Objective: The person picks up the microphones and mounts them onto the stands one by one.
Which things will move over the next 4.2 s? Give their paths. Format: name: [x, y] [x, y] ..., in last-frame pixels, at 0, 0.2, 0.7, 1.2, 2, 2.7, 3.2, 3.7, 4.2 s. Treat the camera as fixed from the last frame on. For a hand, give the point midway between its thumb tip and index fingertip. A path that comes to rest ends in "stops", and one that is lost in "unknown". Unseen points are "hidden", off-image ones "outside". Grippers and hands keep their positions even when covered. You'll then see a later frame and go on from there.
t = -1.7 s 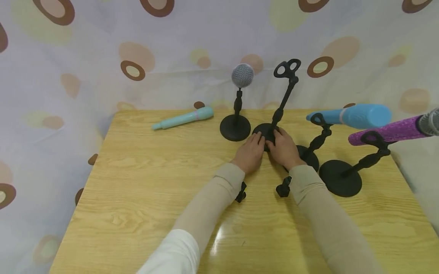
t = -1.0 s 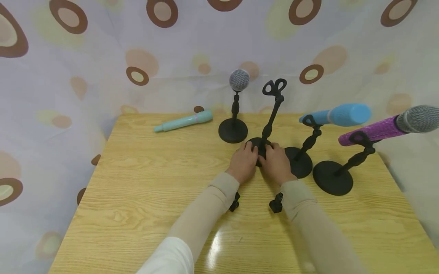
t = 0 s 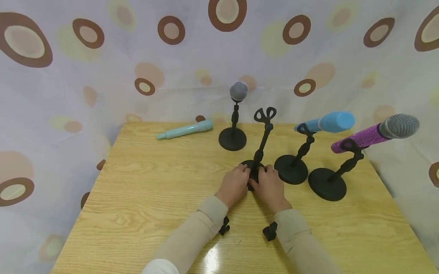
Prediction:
black microphone stand: [259, 155] [257, 158] [255, 169] [253, 178] [253, 182] stops
mint green microphone: [186, 130] [186, 130] [186, 130] [186, 130] [186, 130] [186, 130] [187, 130] [188, 135] [189, 143]
left hand: [251, 173] [250, 174] [249, 183] [247, 191] [243, 193] [203, 144] [186, 132] [188, 135] [190, 142]
right hand: [258, 173] [257, 176] [255, 186] [253, 194] stops

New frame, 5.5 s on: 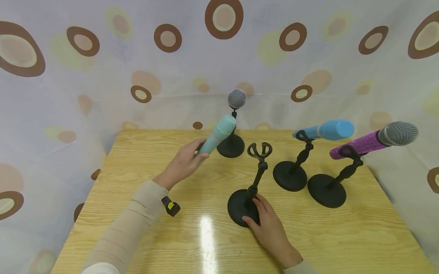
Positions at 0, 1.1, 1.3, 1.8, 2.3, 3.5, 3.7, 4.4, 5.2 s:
mint green microphone: [215, 139] [259, 131] [263, 133] [264, 132] [267, 138] [270, 141] [271, 139] stops
left hand: [215, 147] [254, 135] [259, 134] [264, 136] [269, 147] [272, 144] [271, 144] [270, 146] [262, 152]

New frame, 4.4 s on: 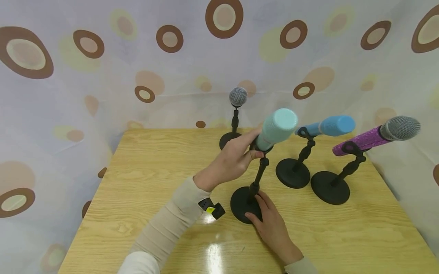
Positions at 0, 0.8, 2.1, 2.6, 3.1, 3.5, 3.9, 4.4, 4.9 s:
mint green microphone: [272, 133] [273, 134] [273, 133] [273, 133] [273, 133] [271, 138] [271, 141] [270, 142] [266, 148]
left hand: [270, 143] [263, 149] [264, 185] stops

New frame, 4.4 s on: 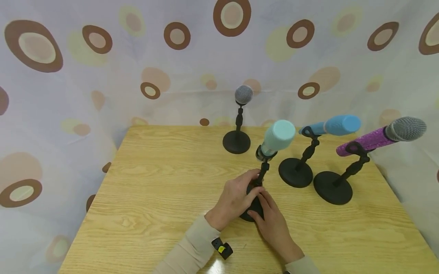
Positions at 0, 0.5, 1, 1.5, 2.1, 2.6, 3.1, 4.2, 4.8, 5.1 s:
mint green microphone: [274, 141] [270, 147] [269, 150] [269, 152] stops

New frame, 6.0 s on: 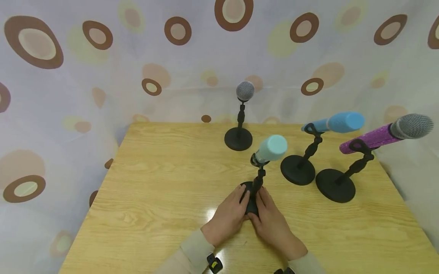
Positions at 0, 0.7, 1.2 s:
black microphone stand: [258, 182] [254, 170] [253, 162]
mint green microphone: [268, 151] [263, 137] [261, 129]
left hand: [254, 199] [251, 189] [249, 181]
right hand: [255, 198] [254, 188] [253, 181]

